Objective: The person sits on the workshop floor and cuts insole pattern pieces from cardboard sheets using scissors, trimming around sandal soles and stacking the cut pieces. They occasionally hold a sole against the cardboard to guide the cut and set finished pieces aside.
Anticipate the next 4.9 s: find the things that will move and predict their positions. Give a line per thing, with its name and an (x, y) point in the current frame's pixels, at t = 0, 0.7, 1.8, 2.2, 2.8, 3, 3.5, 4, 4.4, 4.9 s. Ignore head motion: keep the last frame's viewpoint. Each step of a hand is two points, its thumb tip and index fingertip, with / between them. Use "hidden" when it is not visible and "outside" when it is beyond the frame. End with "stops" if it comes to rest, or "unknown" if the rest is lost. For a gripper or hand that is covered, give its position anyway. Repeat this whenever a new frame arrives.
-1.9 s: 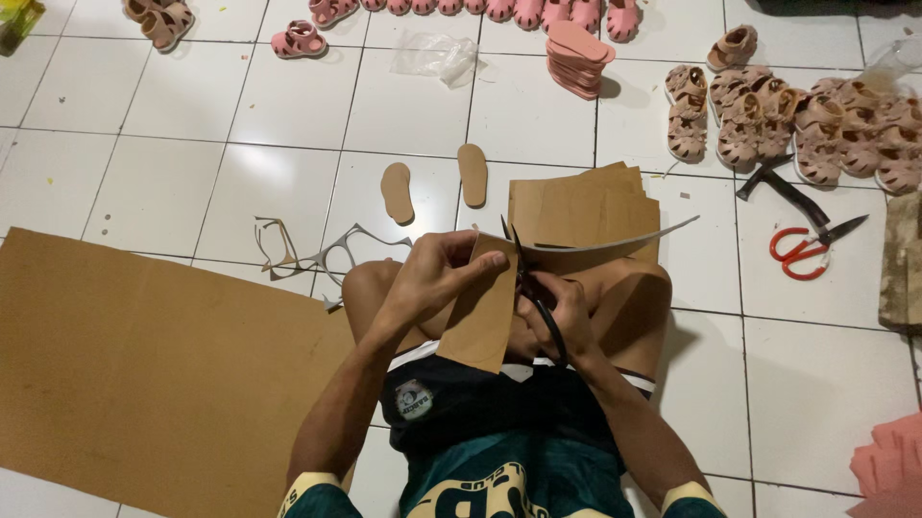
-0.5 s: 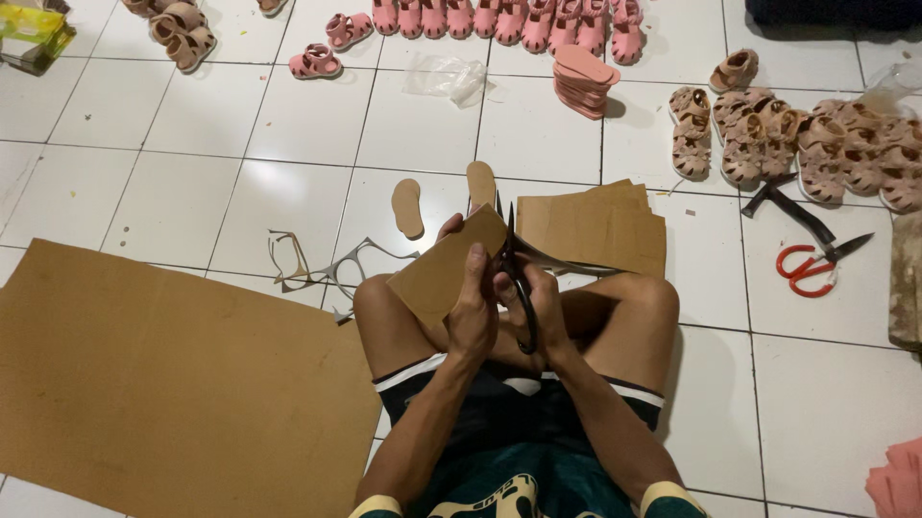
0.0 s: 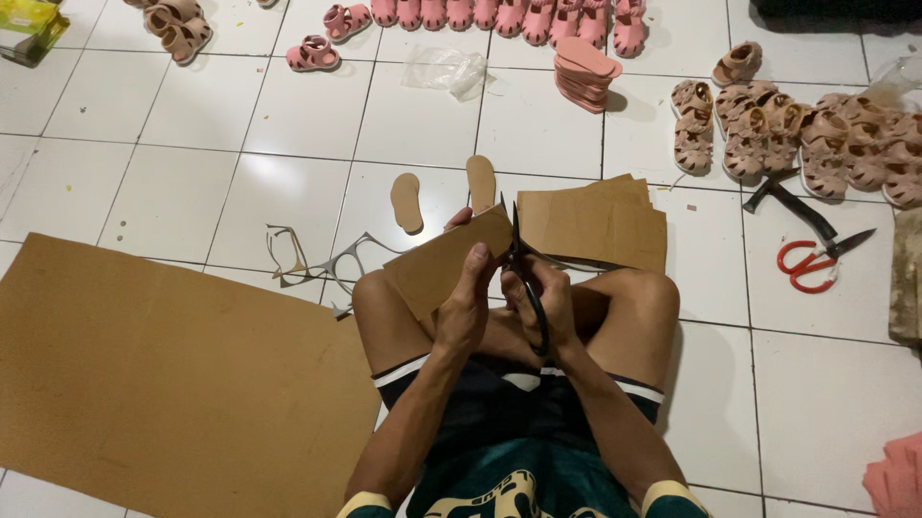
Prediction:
black scissors: (520, 268) (517, 269) (522, 275) (524, 275) (526, 279) (525, 275) (524, 276) (525, 282) stops
cardboard insole piece: (448, 260) (445, 248) (449, 249) (451, 243) (447, 225) (451, 219) (451, 218) (453, 211) (457, 214) (465, 223)
left hand: (479, 248)/(468, 213) (475, 243)/(473, 220) (480, 252)/(488, 248) (488, 255)/(489, 271) (481, 248)/(481, 239) (477, 235)/(477, 235) (478, 242)/(473, 236) (478, 241)/(476, 233) (473, 235)/(470, 223) (479, 244)/(475, 232)
right hand: (503, 275)/(506, 281) (497, 279)/(498, 272) (505, 283)/(502, 267) (506, 285)/(507, 278) (507, 290)/(511, 283) (508, 284)/(508, 279) (508, 290)/(503, 278) (506, 295)/(509, 290) stops

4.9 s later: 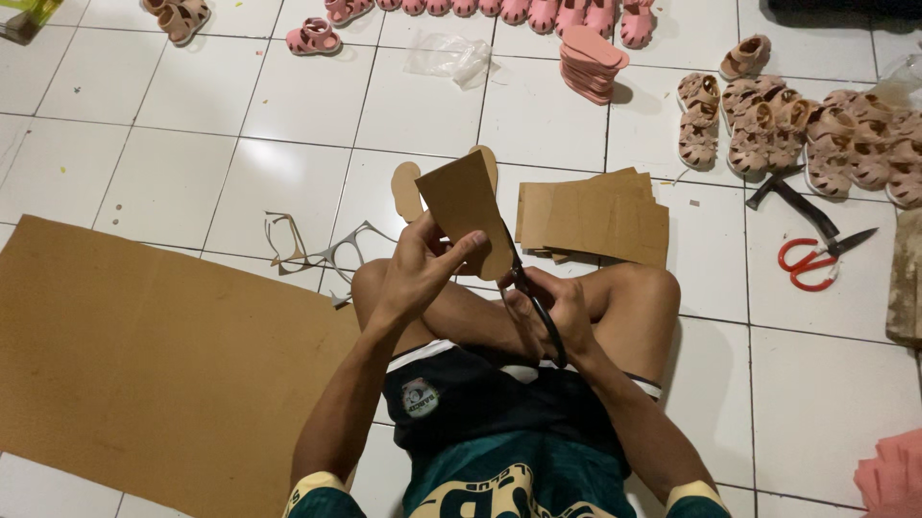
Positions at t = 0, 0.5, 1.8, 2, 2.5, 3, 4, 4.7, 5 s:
black scissors: (521, 281) (518, 278) (536, 297) (540, 305) (535, 297) (534, 296) (530, 283) (529, 285) (526, 290)
cardboard insole piece: (467, 213) (468, 210) (488, 245) (491, 252) (490, 254) (496, 274) (494, 288) (487, 293) (475, 286)
left hand: (480, 235)/(476, 223) (468, 217)/(466, 197) (483, 229)/(478, 212) (491, 239)/(485, 222) (486, 233)/(485, 219) (495, 251)/(493, 242) (499, 263)/(500, 253) (501, 271)/(500, 256) (477, 258)/(485, 246)
right hand: (505, 291)/(506, 285) (504, 289)/(502, 278) (515, 297)/(508, 273) (517, 295)/(506, 267) (535, 305)/(514, 280) (518, 289)/(508, 274) (523, 292)/(515, 284) (518, 300)/(523, 297) (514, 301)/(511, 294)

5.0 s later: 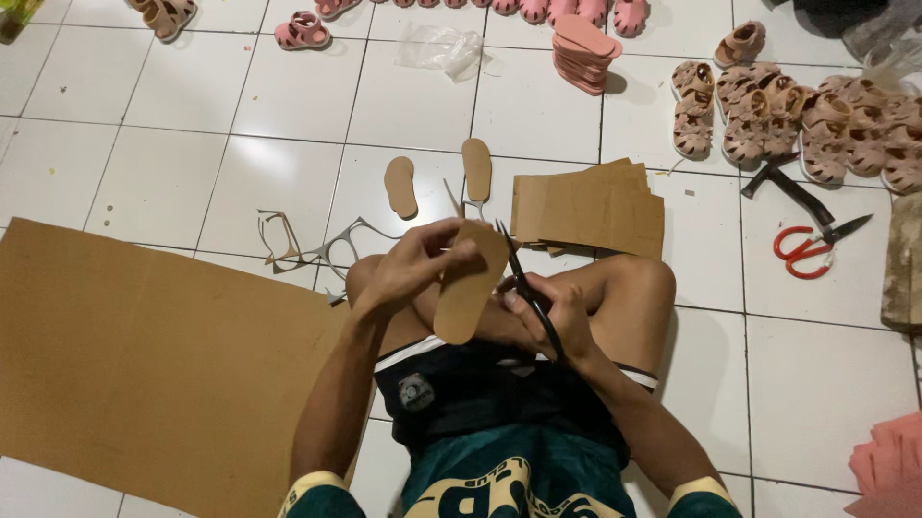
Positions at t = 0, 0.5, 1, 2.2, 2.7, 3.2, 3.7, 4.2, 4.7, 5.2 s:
black scissors: (521, 283) (516, 254) (518, 257) (516, 264) (518, 269) (517, 269) (517, 271) (514, 266) (514, 268) (516, 273)
cardboard insole piece: (471, 281) (470, 243) (463, 250) (451, 241) (447, 235) (450, 240) (450, 236) (453, 229) stops
left hand: (472, 253)/(480, 240) (478, 242)/(450, 209) (474, 253)/(452, 215) (467, 246)/(475, 243) (464, 239)/(470, 241) (467, 242)/(472, 239) (469, 238)/(468, 250) (472, 234)/(480, 238) (472, 235)/(477, 246) (471, 240)/(474, 236)
right hand: (510, 295)/(507, 288) (500, 258)/(496, 272) (504, 267)/(498, 270) (498, 271)/(499, 280) (501, 278)/(496, 275) (500, 275)/(501, 278) (500, 281)/(496, 277) (494, 274)/(497, 274) (496, 277)/(501, 281) (498, 285)/(498, 282)

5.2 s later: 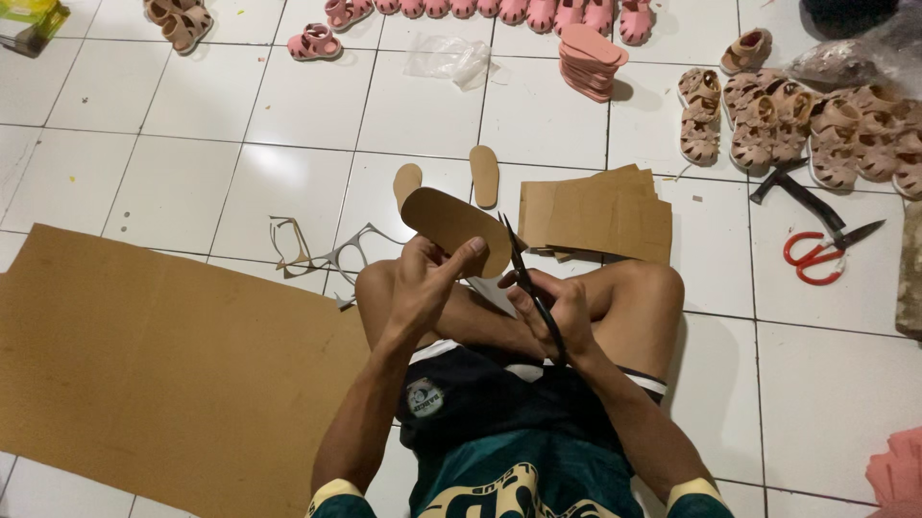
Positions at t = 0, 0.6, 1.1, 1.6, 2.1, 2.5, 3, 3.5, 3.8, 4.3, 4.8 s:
black scissors: (523, 278) (525, 281) (528, 284) (528, 286) (528, 289) (547, 279) (573, 293) (577, 312) (578, 312) (591, 284) (637, 267)
cardboard insole piece: (457, 232) (464, 237) (466, 236) (465, 236) (464, 236) (453, 230) (395, 200) (392, 186) stops
grey-backed cardboard sheet: (490, 292) (490, 292) (490, 292) (490, 292) (490, 292) (490, 292) (490, 292) (490, 292) (468, 238) (495, 234) (539, 236)
left hand: (479, 245)/(481, 242) (487, 254)/(485, 254) (484, 254)/(483, 249) (484, 255)/(481, 249) (480, 258)/(477, 250) (469, 245)/(472, 238) (406, 204)/(409, 190) (442, 228)/(398, 196) (440, 244)/(422, 236) (442, 258)/(446, 240) (473, 272)/(461, 251)
right hand: (506, 289)/(506, 287) (507, 294)/(514, 286) (510, 297)/(512, 292) (515, 301)/(517, 296) (515, 303)/(515, 300) (528, 292)/(528, 292) (562, 297)/(545, 300) (564, 306)/(546, 315) (565, 300)/(547, 311) (587, 254)/(551, 264) (603, 235)/(604, 253)

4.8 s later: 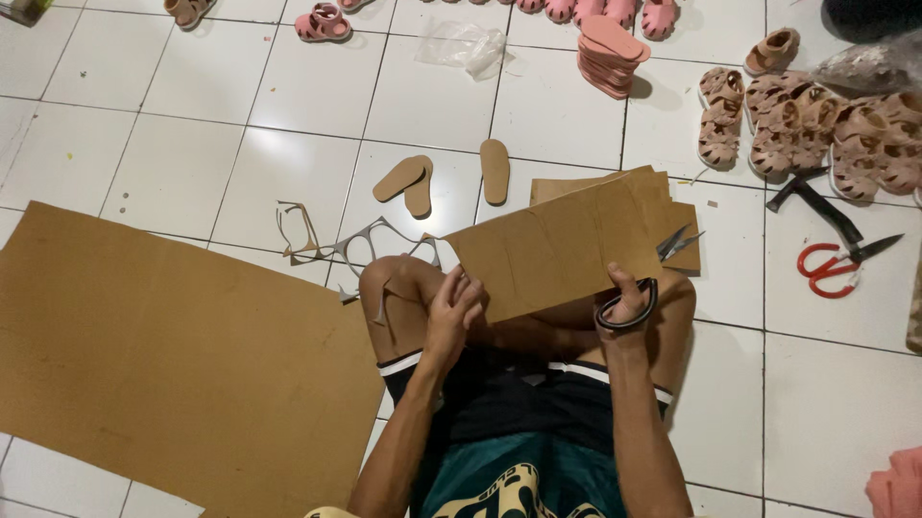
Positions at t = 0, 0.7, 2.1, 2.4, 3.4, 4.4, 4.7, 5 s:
black scissors: (648, 273) (567, 319) (535, 301) (540, 297) (528, 298) (542, 304) stops
grey-backed cardboard sheet: (559, 248) (550, 189) (556, 202) (564, 218) (564, 220) (577, 231) (589, 247) (599, 250)
left hand: (480, 271)/(468, 248) (471, 217)/(452, 188) (484, 231)/(471, 202) (498, 249)/(491, 227) (487, 237)/(480, 223) (495, 249)/(491, 231) (495, 241)/(488, 234) (498, 250)/(492, 242)
right hand: (615, 239)/(616, 257) (546, 310)/(545, 294) (519, 306)/(519, 300) (523, 304)/(521, 303) (518, 308)/(518, 310) (530, 305)/(523, 291) stops

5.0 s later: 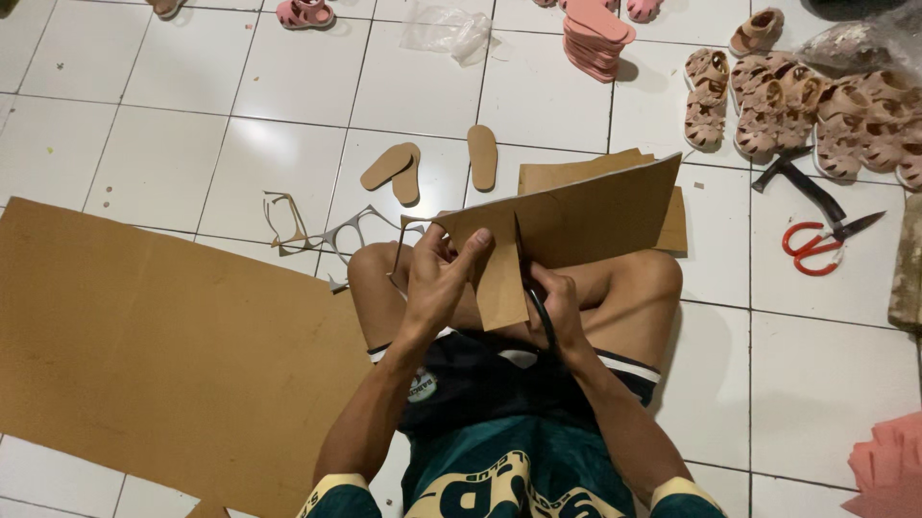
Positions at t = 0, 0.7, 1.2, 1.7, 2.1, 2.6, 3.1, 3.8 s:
black scissors: (530, 288) (530, 279) (527, 276) (530, 277) (528, 279) (530, 282) (516, 263) (519, 255)
grey-backed cardboard sheet: (573, 219) (584, 230) (589, 246) (584, 247) (590, 264) (581, 272) (549, 248) (549, 244)
cardboard insole piece: hidden (493, 273) (490, 277) (491, 284) (482, 286) (475, 283) (456, 244) (458, 246)
left hand: (485, 234)/(479, 226) (493, 243)/(488, 238) (494, 246)/(489, 240) (502, 256)/(496, 249) (498, 257)/(493, 251) (498, 259)/(490, 251) (487, 255)/(442, 201) (478, 243)/(455, 209)
right hand: (513, 284)/(513, 280) (518, 284)/(516, 277) (518, 284)/(520, 287) (519, 286)/(523, 289) (520, 292)/(525, 300) (521, 296)/(522, 291) (500, 267)/(504, 278) (502, 259)/(503, 263)

